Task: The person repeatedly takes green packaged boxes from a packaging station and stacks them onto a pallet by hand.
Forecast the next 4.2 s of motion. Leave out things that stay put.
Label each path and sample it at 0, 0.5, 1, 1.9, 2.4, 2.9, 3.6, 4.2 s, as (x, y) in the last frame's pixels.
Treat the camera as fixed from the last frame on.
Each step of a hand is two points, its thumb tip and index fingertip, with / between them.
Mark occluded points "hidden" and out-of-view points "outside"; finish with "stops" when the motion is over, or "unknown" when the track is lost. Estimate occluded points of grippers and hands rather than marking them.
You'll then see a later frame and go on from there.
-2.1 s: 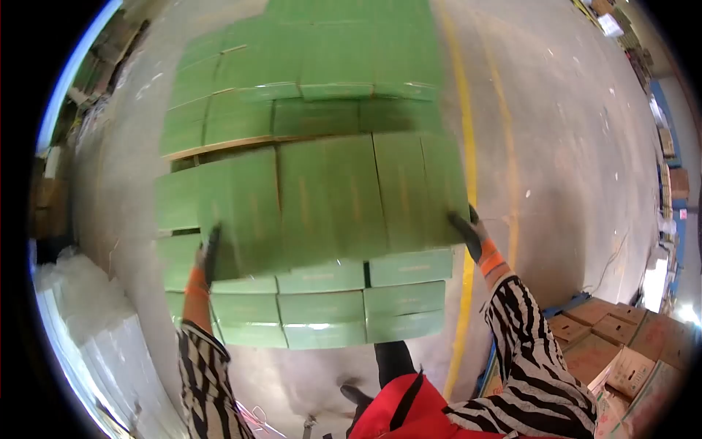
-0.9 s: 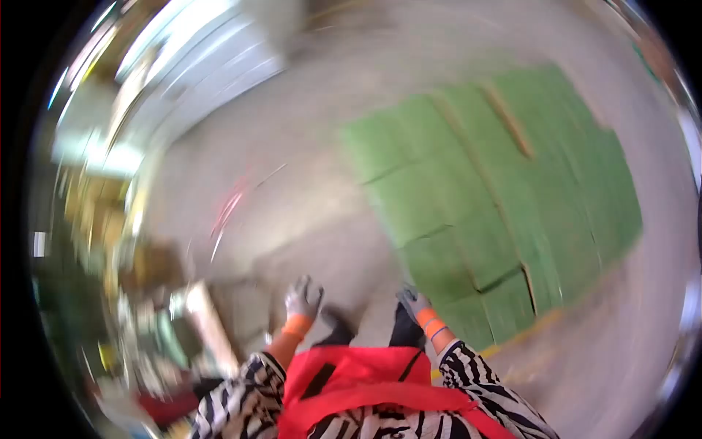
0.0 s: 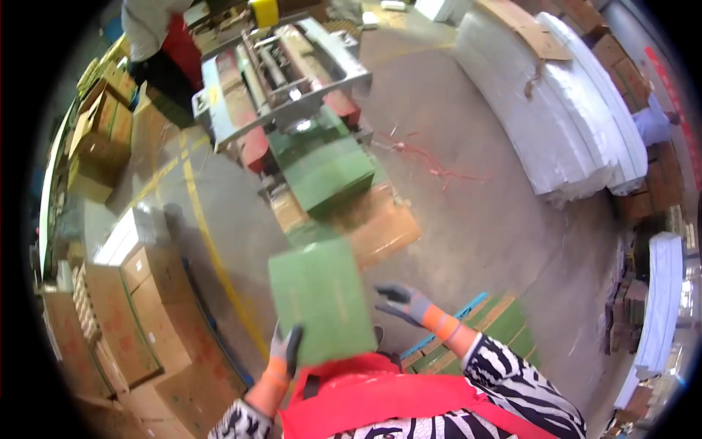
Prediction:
green box: (320, 302) (243, 238) (274, 246) (246, 251) (255, 241) (461, 229) (490, 297) (473, 351)
green box: (324, 170) (319, 175) (347, 220) (385, 199) (404, 211) (447, 314) (432, 354) (367, 415)
green box: hidden hidden hidden (311, 195) (322, 229) (432, 264) (452, 314) (419, 388)
left hand: (299, 326)/(296, 314) (227, 271)/(241, 267) (254, 269)/(253, 262) (227, 271)/(233, 269) (224, 260)/(229, 257) (429, 196)/(424, 194) (490, 264)/(493, 262) (419, 253)/(425, 234)
right hand: (379, 294)/(381, 272) (347, 203)/(360, 190) (378, 247)/(391, 234) (425, 219)/(430, 211) (438, 240)/(438, 231) (434, 334)/(434, 334) (412, 358)/(409, 361) (425, 341)/(425, 338)

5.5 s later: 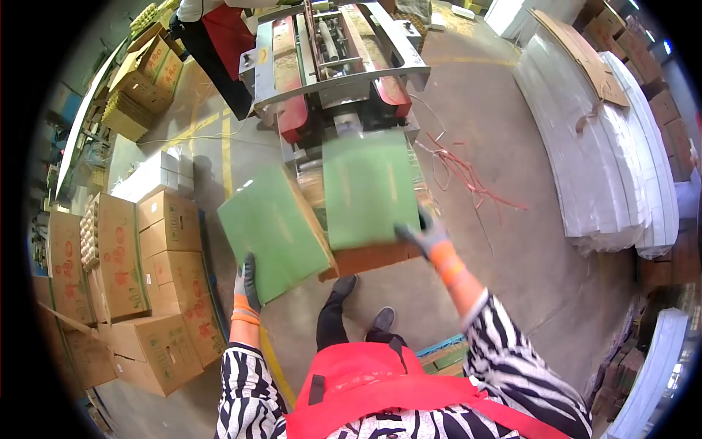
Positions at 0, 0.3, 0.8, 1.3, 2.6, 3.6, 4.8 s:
green box: (272, 233) (312, 255) (274, 192) (272, 238) (435, 392) hidden (437, 421)
green box: (370, 189) (400, 248) (458, 161) (445, 253) (352, 421) hidden hidden
green box: hidden (342, 103) (342, 103) (359, 191) (397, 426) hidden hidden
green box: hidden hidden hidden hidden hidden (363, 167) (556, 326)
green box: hidden hidden hidden hidden hidden (360, 106) (562, 390)
left hand: (250, 259)/(259, 252) (287, 273)/(287, 268) (249, 215)/(266, 216) (241, 256)/(251, 257) (453, 371)/(455, 366) (286, 162)/(286, 155) (566, 334)/(558, 328)
right hand: (398, 229)/(411, 204) (420, 276)/(437, 252) (488, 191)/(480, 188) (475, 256)/(480, 245) (335, 420)/(333, 416) (394, 277)/(403, 269) (543, 404)/(543, 402)

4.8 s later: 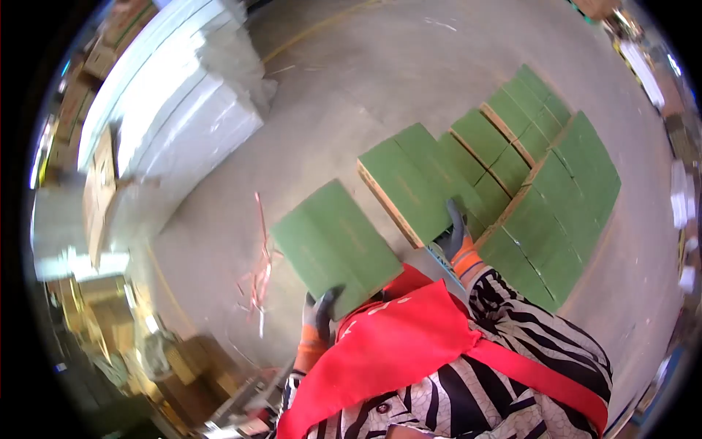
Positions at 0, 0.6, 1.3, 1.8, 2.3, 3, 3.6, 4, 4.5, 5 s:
green box: (335, 247) (411, 61) (521, 71) (524, 80) (530, 78) stops
green box: (419, 181) (468, 83) (551, 100) (547, 116) (550, 114) (552, 108) stops
left hand: (330, 295)/(332, 286) (392, 46)/(389, 50) (513, 56)/(511, 57) (520, 69)/(516, 69) (527, 69)/(522, 68) (520, 70)/(521, 71) (495, 42)/(494, 44) (459, 28)/(456, 30) (494, 61)/(506, 52) (516, 74)/(523, 74)
right hand: (444, 224)/(443, 206) (473, 91)/(475, 110) (553, 99)/(551, 108) (553, 109)/(551, 113) (557, 106)/(556, 112) (555, 108)/(555, 114) (507, 87)/(504, 100) (433, 74)/(428, 89) (394, 85)/(391, 96) (387, 85)/(380, 95)

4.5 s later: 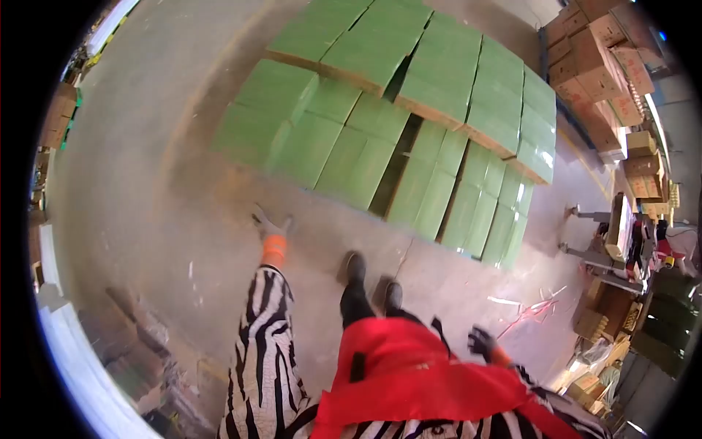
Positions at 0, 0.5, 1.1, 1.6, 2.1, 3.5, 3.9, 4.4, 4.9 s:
green box: hidden hidden (638, 242) (638, 242) (642, 244) (617, 205) (624, 223) (622, 222) (477, 244)
green box: hidden hidden hidden hidden hidden (647, 244) (638, 255) (638, 239) (506, 190)
left hand: (289, 220)/(254, 206) (269, 172)/(261, 159) (478, 260)/(473, 254) (566, 247)/(558, 244) (604, 227)/(598, 225) (622, 206)/(615, 202) (627, 217)/(623, 212) (621, 223)/(615, 217) (469, 273)/(455, 270)
right hand: (476, 333)/(475, 325) (472, 337)/(470, 334) (550, 318)/(552, 313) (628, 251)/(634, 258) (634, 255)/(642, 248) (637, 245)/(645, 238) (638, 269)/(639, 269) (640, 258)/(635, 253) (550, 192)/(535, 177)

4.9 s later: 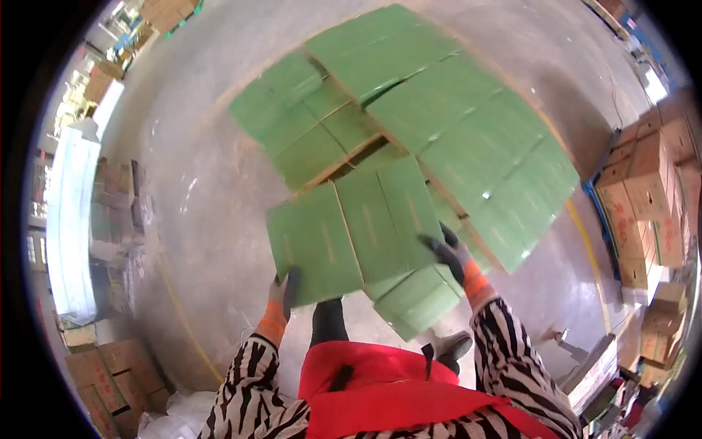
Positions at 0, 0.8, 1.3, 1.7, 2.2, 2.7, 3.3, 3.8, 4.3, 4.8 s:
green box: (315, 247) (287, 144) stops
green box: (389, 219) (335, 115) stops
green box: hidden hidden hidden hidden (603, 313) (629, 383) (577, 380) (591, 374) (453, 344) (323, 222)
green box: hidden hidden hidden hidden hidden (624, 399) (609, 402) (569, 409) (513, 355) (376, 183)
left hand: (294, 268)/(295, 264) (263, 157)/(266, 158) (243, 118)/(242, 121) (247, 123)/(242, 127) (385, 220)/(387, 217) (585, 326)/(579, 320) (584, 371)/(581, 365) (598, 368)/(594, 362) (442, 366)/(433, 355) (309, 246)/(309, 241)
right hand: (435, 242)/(438, 223) (345, 107)/(354, 99) (336, 123)/(344, 103) (335, 122)/(345, 103) (423, 237)/(445, 221) (593, 384)/(610, 384) (593, 406)/(605, 408) (562, 427)/(560, 424) (536, 381)/(537, 366) (399, 172)/(397, 163)

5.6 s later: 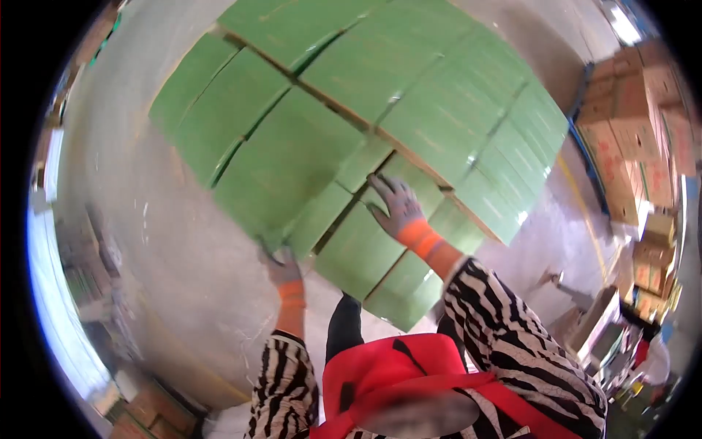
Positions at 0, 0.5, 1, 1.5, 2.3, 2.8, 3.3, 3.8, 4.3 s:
green box: hidden (628, 352) (598, 348) (608, 314) (441, 359) (320, 257) (376, 266) hidden hidden
green box: hidden (620, 360) (620, 360) (602, 374) (493, 313) (370, 198) (416, 211) hidden hidden
green box: hidden hidden hidden hidden hidden hidden (624, 344) (631, 369) (624, 331)
left hand: (288, 251)/(263, 244) (573, 299)/(569, 292) (596, 335)/(594, 323) (603, 315)/(597, 306) (400, 378)/(388, 366) (326, 290)/(319, 281) (418, 308)/(395, 294) (605, 319)/(599, 309) (615, 317)/(607, 313)
right hand: (376, 209)/(379, 179) (604, 353)/(622, 356) (606, 370)/(614, 370) (583, 392)/(593, 386) (521, 327)/(527, 293) (400, 203)/(406, 168) (535, 300)/(561, 280) (586, 375)/(604, 365) (596, 374)/(609, 367)

